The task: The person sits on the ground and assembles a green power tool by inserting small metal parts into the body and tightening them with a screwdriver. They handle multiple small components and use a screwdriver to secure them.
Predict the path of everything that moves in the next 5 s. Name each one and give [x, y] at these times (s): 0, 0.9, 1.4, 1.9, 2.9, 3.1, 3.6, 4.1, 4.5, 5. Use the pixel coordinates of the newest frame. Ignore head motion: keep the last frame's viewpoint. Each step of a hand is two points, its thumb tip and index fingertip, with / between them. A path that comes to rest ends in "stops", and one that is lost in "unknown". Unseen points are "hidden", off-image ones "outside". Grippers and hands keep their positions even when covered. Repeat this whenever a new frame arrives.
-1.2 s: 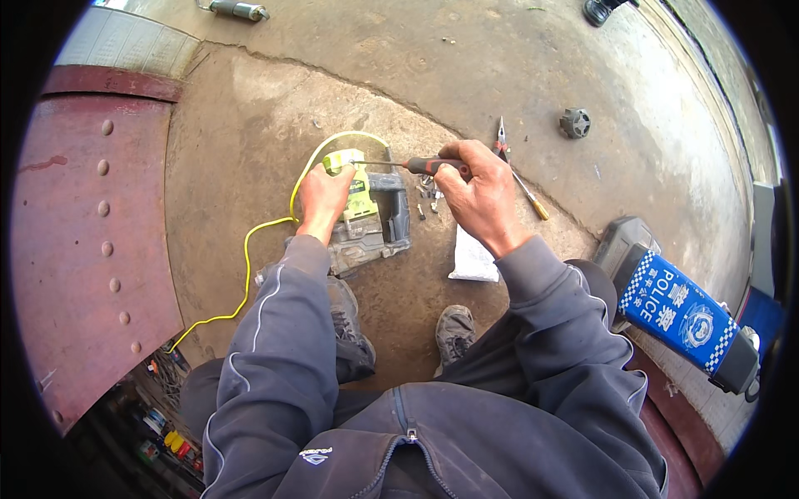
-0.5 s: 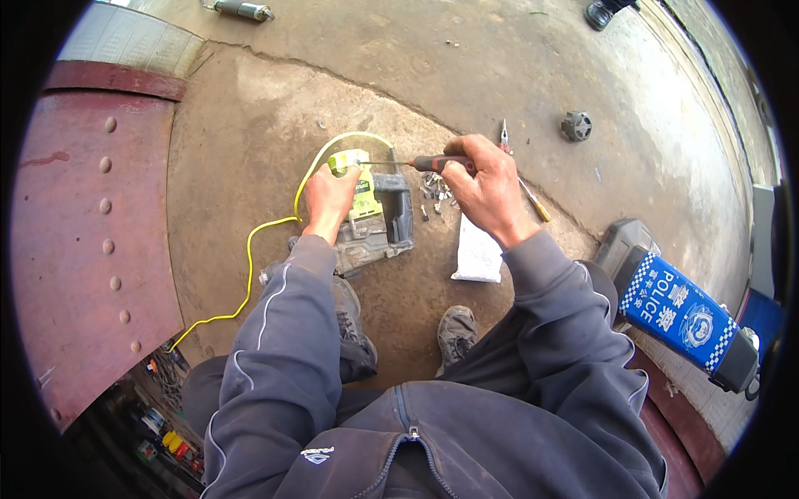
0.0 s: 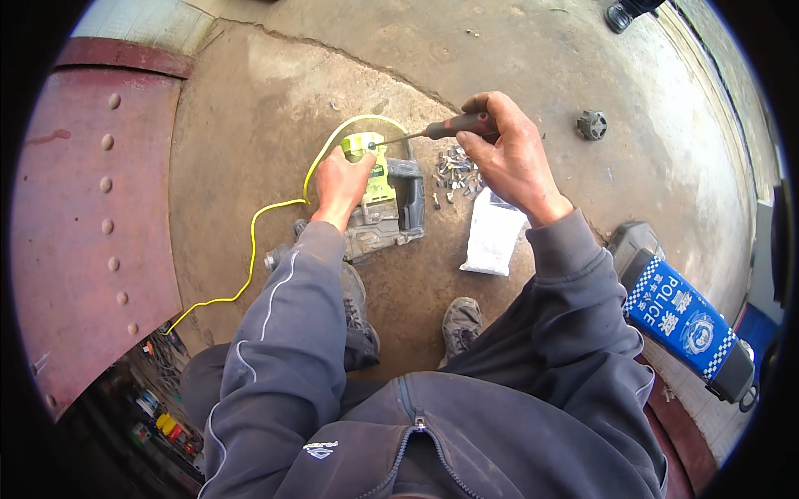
right hand: [466, 135]/[470, 112] [438, 103]/[467, 92] [436, 102]/[462, 87] [438, 105]/[467, 100] [445, 104]/[464, 98] [443, 106]/[459, 101] [448, 106]/[466, 103] [464, 124]/[472, 107] [461, 124]/[474, 113] [453, 114]/[474, 111]

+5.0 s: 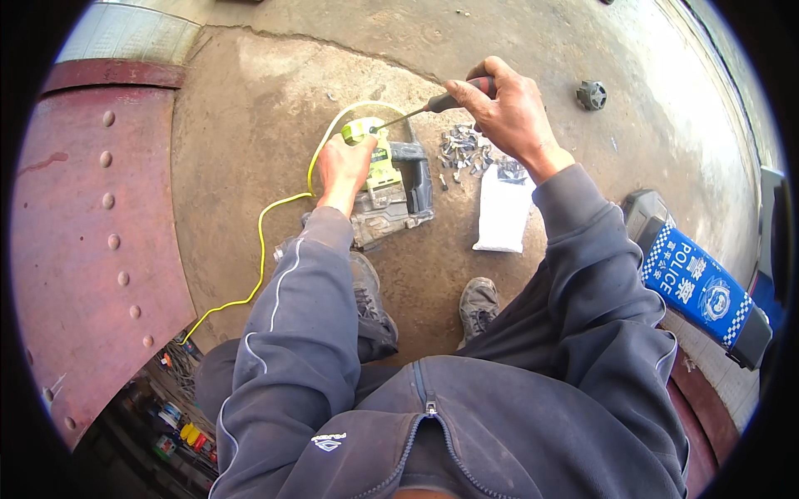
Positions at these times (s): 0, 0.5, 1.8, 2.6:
black and red screwdriver: [439, 104] [438, 104] [426, 93] [449, 64]
right hand: [452, 89]/[472, 85] [444, 88]/[472, 84] [439, 83]/[450, 63] [467, 52]/[480, 25]

